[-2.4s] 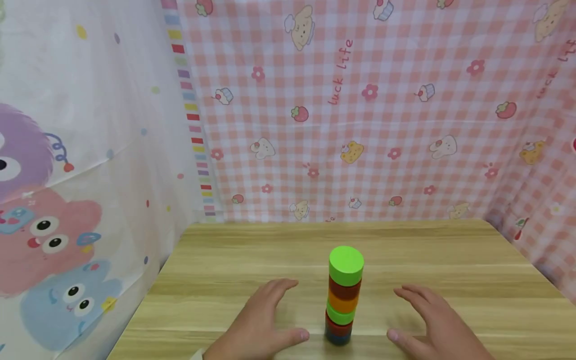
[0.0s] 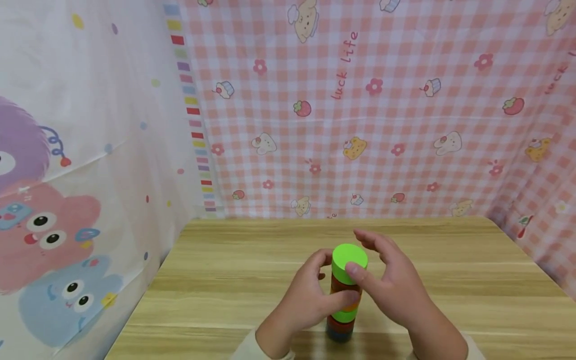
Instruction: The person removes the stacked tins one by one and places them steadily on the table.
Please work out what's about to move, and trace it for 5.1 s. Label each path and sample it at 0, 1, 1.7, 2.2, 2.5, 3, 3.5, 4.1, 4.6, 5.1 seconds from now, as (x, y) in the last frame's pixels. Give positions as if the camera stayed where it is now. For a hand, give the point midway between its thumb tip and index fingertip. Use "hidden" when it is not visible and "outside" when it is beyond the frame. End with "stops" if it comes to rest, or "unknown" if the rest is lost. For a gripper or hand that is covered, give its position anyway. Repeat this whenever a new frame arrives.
green round tin: (349, 262) (349, 262) (349, 261) (354, 257) (357, 254) (361, 250) (362, 247) (364, 245) (367, 242) (368, 241)
right hand: (345, 243) (343, 251) (341, 255) (347, 249) (349, 247) (352, 242) (353, 240) (355, 237) (359, 234) (359, 233)

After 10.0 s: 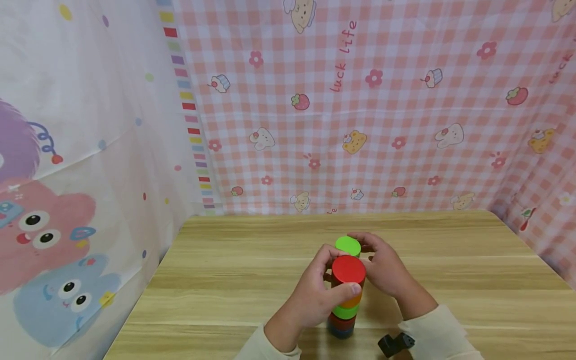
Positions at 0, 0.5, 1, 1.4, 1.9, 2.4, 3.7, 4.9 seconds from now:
green round tin: (348, 247) (346, 249) (344, 250) (345, 250) (344, 252) hidden (330, 272) hidden
right hand: (343, 242) (340, 247) (339, 250) (338, 252) (337, 255) (332, 255) (328, 268) unknown

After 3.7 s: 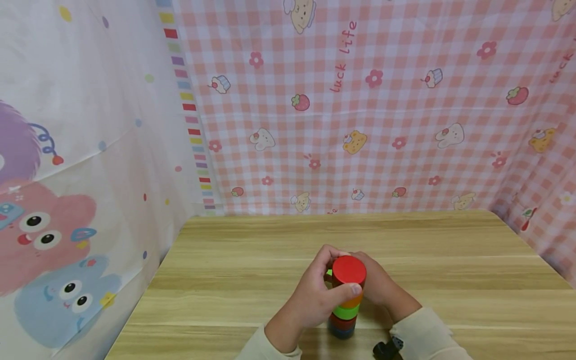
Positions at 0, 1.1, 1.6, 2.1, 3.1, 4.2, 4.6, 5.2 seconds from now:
green round tin: (330, 272) hidden hidden (329, 290) stops
left hand: (350, 267) (350, 268) (350, 268) (350, 267) (350, 265) (352, 276) stops

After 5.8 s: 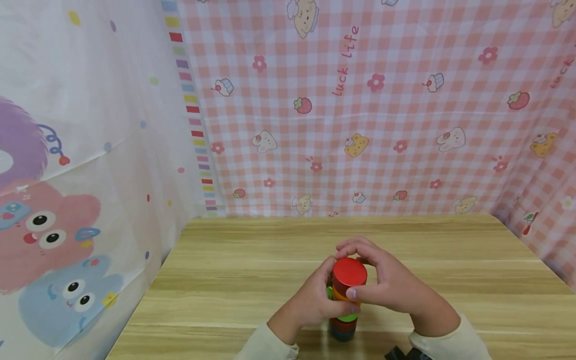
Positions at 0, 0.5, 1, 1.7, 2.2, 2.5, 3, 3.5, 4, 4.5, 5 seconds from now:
red round tin: (349, 276) (350, 276) (350, 274) (352, 271) (354, 268) (356, 265) (359, 261) (362, 259) (365, 256) stops
right hand: (338, 270) (340, 270) (340, 270) (341, 264) (342, 261) (343, 257) (347, 253) (349, 251) (353, 248) stops

